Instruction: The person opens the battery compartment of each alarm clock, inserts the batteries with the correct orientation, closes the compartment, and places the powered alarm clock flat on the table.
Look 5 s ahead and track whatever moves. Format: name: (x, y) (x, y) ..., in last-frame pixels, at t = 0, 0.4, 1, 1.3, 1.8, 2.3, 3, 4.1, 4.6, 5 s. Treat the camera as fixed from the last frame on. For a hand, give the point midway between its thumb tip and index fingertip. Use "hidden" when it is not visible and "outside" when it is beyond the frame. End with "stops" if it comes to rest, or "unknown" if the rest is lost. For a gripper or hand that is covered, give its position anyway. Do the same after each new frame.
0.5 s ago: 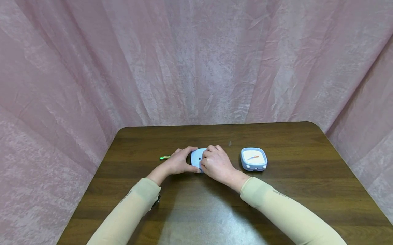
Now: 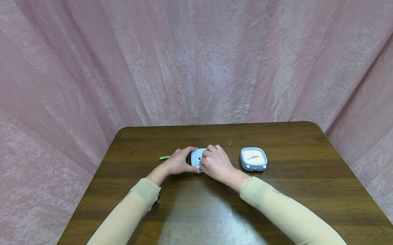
light blue battery cover: (198, 164) (198, 163) (200, 161) (205, 159) (216, 160) (221, 172) (221, 176) (220, 177) (225, 177) (225, 177)
right hand: (200, 166) (200, 163) (201, 160) (204, 158) (216, 158) (222, 169) (226, 175) (220, 172) (210, 156) (206, 157)

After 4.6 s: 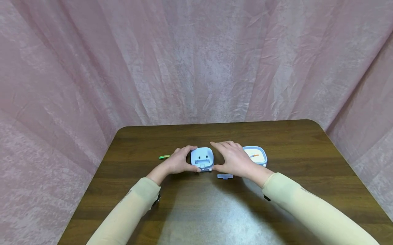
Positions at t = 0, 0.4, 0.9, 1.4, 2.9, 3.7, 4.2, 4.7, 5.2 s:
left hand: (197, 158) (197, 158) (197, 158) (197, 158) (194, 155) (170, 148) (168, 156) stops

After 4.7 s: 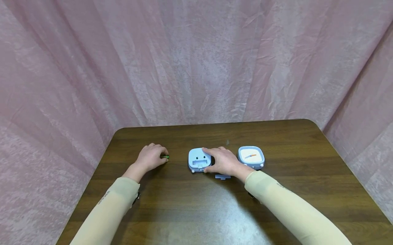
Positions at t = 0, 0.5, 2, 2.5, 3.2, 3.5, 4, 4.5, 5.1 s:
green battery: (165, 157) (166, 157) (171, 151) (177, 153) (188, 155) (193, 156) (200, 158) (202, 160) (203, 161)
left hand: (166, 158) (167, 158) (171, 150) (178, 150) (189, 153) (194, 154) (201, 156) (203, 158) (204, 160)

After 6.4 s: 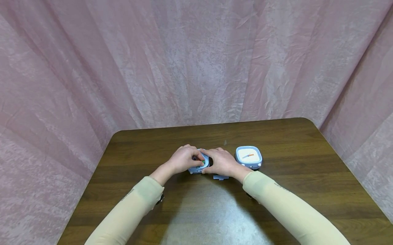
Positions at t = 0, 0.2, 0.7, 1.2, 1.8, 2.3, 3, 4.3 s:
left hand: (202, 163) (202, 162) (202, 162) (200, 163) (200, 164) (200, 164) (200, 165) (191, 159)

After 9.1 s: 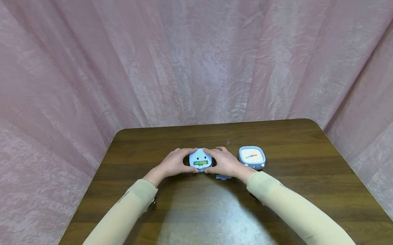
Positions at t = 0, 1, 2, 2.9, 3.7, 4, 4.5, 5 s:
right hand: (202, 159) (210, 158) (223, 171) (223, 178) (224, 178) (223, 178) (222, 176) (222, 174)

